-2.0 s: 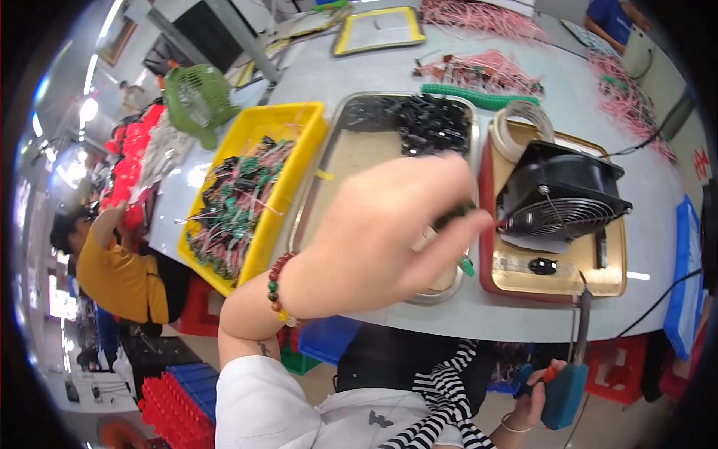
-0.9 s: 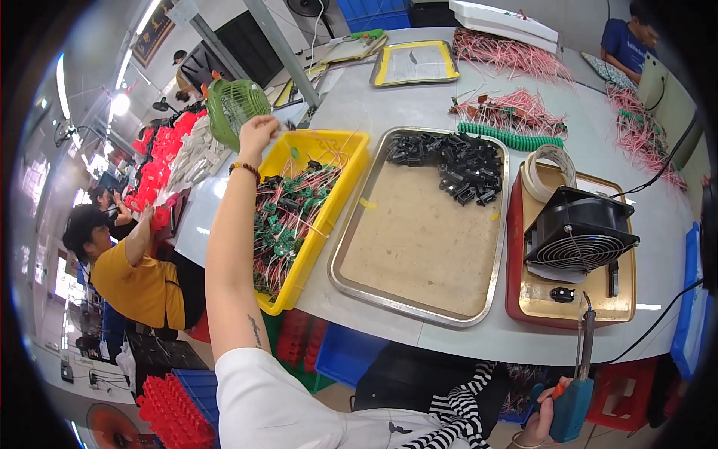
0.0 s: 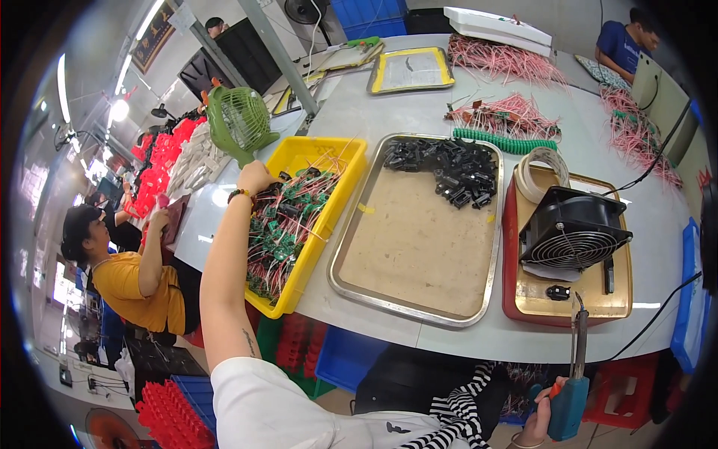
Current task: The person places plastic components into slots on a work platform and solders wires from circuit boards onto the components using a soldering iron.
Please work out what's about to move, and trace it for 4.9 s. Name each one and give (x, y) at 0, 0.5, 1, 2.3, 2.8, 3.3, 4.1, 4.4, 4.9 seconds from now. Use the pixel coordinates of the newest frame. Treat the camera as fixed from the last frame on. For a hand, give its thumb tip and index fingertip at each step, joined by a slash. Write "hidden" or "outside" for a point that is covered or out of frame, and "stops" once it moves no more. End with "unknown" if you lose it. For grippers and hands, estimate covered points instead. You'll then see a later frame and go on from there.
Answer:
teal soldering gun: (569, 400) (571, 404) (573, 409) (574, 404) (575, 407) (575, 404) (581, 408) stops
green circuit board with wires: hidden hidden hidden hidden hidden hidden (435, 124) (405, 65) (400, 220)
black plastic component: hidden hidden (458, 199) (468, 234) (468, 218) stops
left hand: (279, 181)/(266, 179) (429, 193)/(419, 180) (455, 208)/(457, 192) (461, 240)/(460, 229) (463, 223)/(461, 214) (463, 218)/(461, 212) (437, 123)/(434, 126) (399, 56)/(402, 64) (386, 193)/(384, 208)
right hand: (538, 403)/(558, 381) (547, 403)/(569, 377) (556, 408)/(568, 388) (555, 406)/(566, 385) (555, 407)/(567, 387) (555, 406)/(567, 385) (561, 409)/(575, 390) stops

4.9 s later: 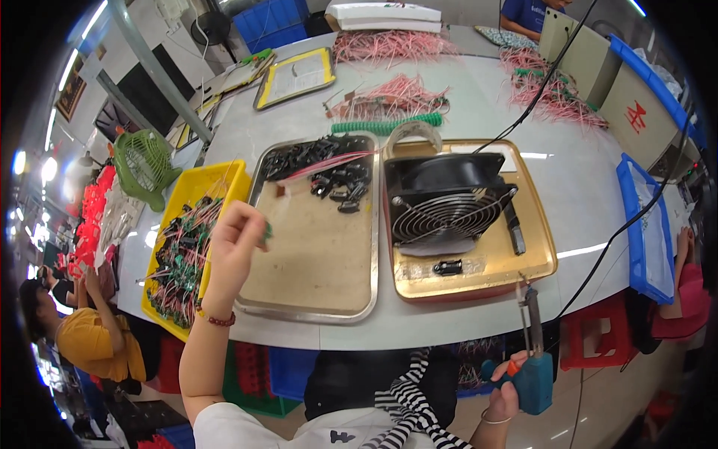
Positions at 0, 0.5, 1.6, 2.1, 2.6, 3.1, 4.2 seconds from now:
green circuit board with wires: (267, 231) (296, 245) (389, 269) (417, 267) (413, 269) hidden hidden
left hand: (248, 209)/(251, 224) (306, 224)/(300, 230) (418, 290)/(396, 299) (427, 284)/(425, 280) (427, 279)/(423, 279) (435, 279)/(439, 272) (426, 263)/(429, 259)
right hand: (508, 384)/(521, 356) (502, 391)/(518, 362) (502, 391)/(520, 361) (497, 388)/(515, 357) (494, 389)/(512, 360) stops

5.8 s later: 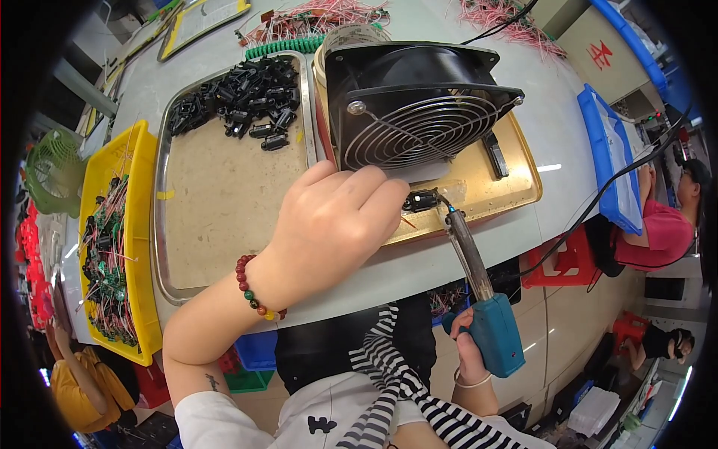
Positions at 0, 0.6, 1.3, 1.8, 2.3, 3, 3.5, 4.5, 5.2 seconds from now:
teal soldering gun: (494, 323) (492, 324) (502, 328) (505, 325) (509, 325) (489, 326) (489, 326) (495, 328) (528, 328)
green circuit board with wires: hidden hidden hidden hidden (375, 183) (377, 167) (380, 165) (381, 163) (367, 157)
left hand: (384, 200)/(390, 196) (383, 200)/(388, 196) (381, 199)/(389, 197) (384, 200)/(390, 196) (378, 234)/(399, 219) (379, 208)/(379, 203) (375, 214)/(384, 201) (373, 217)/(386, 198) (381, 205)/(390, 196)
right hand: (457, 333)/(460, 324) (456, 336)/(460, 314) (467, 343)/(479, 304) (467, 339)/(480, 299) (471, 339)/(484, 300) (457, 332)/(467, 316) (455, 334)/(465, 313) (462, 332)/(469, 314) (492, 341)/(507, 302)

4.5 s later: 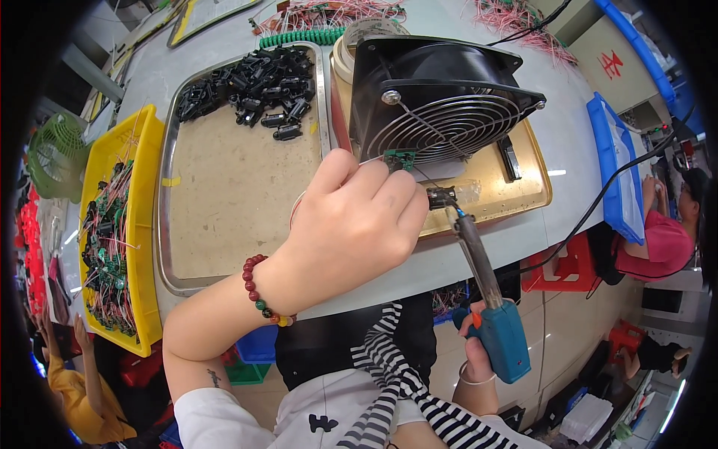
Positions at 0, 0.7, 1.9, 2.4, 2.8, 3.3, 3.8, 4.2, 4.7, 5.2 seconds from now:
teal soldering gun: (501, 329) (533, 331) (551, 324) (554, 318) (549, 323) (544, 317) (545, 318) (544, 321) (547, 329) (546, 321)
green circuit board with wires: (399, 158) (385, 152) (331, 203) (119, 164) (100, 147) (100, 180) (94, 190) (106, 195) hidden hidden
black plastic component: (440, 198) (440, 198) (410, 219) (165, 184) (97, 190) (96, 202) (99, 180) hidden hidden hidden
left hand: (388, 213)/(402, 194) (397, 201)/(408, 192) (343, 217)/(330, 208) (136, 169)/(145, 144) (94, 152)/(93, 155) (96, 169)/(98, 168) (90, 179)/(92, 178) (105, 194)/(100, 201) (123, 143)/(120, 144) (93, 196)/(97, 189)
right hand: (468, 332)/(475, 314) (497, 342)/(512, 304) (525, 333)/(535, 301) (528, 325)/(545, 293) (522, 330)/(540, 300) (517, 326)/(534, 296) (518, 326)/(540, 293) (517, 327)/(538, 300) (517, 334)/(543, 306) (518, 325)/(539, 296)

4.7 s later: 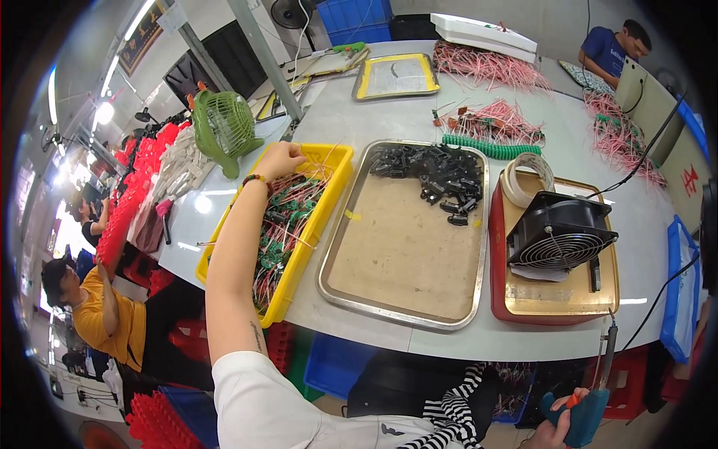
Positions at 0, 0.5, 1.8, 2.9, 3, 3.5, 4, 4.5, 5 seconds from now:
black plastic component: (458, 220) (458, 220) (465, 232) (517, 291) stops
black plastic component: (450, 208) (450, 208) (450, 208) (450, 208) (450, 208) (450, 208) (450, 208) (445, 215) (536, 295)
left hand: (302, 158)/(297, 157) (254, 181)/(258, 178) (459, 237)/(457, 228) (500, 284)/(501, 276) (484, 264)/(482, 256) (510, 296)/(514, 287) (473, 244)/(471, 238) (444, 220)/(439, 211) (525, 294)/(529, 283)

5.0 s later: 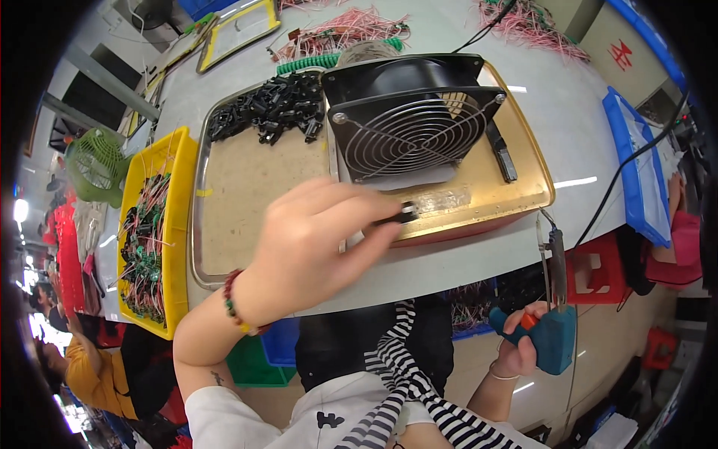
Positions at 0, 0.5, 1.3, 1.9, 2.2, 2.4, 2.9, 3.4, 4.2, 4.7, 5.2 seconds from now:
teal soldering gun: (555, 332) (557, 332) (556, 330) (566, 312) (565, 316) (563, 322) (564, 334) (561, 340) (544, 337) (536, 338) (525, 337)
green circuit board with wires: hidden hidden hidden (283, 53) (226, 31) (161, 16) (269, 185) (265, 196) (358, 221) (347, 222) (342, 211)
black plastic component: (399, 214) (426, 203) stops
left hand: (382, 218)/(382, 201) (412, 215)/(414, 205) (281, 73)/(273, 75) (291, 70)/(286, 73) (232, 34)/(231, 42) (189, 25)/(188, 32) (279, 227)/(272, 223) (271, 201)/(262, 195) (374, 230)/(375, 226) (356, 238)/(360, 232) (355, 220)/(347, 217)
right hand: (525, 341)/(542, 306) (527, 341)/(544, 307) (526, 335)/(545, 304) (532, 326)/(554, 308) (539, 326)/(550, 314) (536, 332)/(553, 304) (533, 342)/(551, 304) (530, 345)/(546, 309) (511, 347)/(530, 308) (499, 347)/(520, 309) (486, 347)/(508, 306)

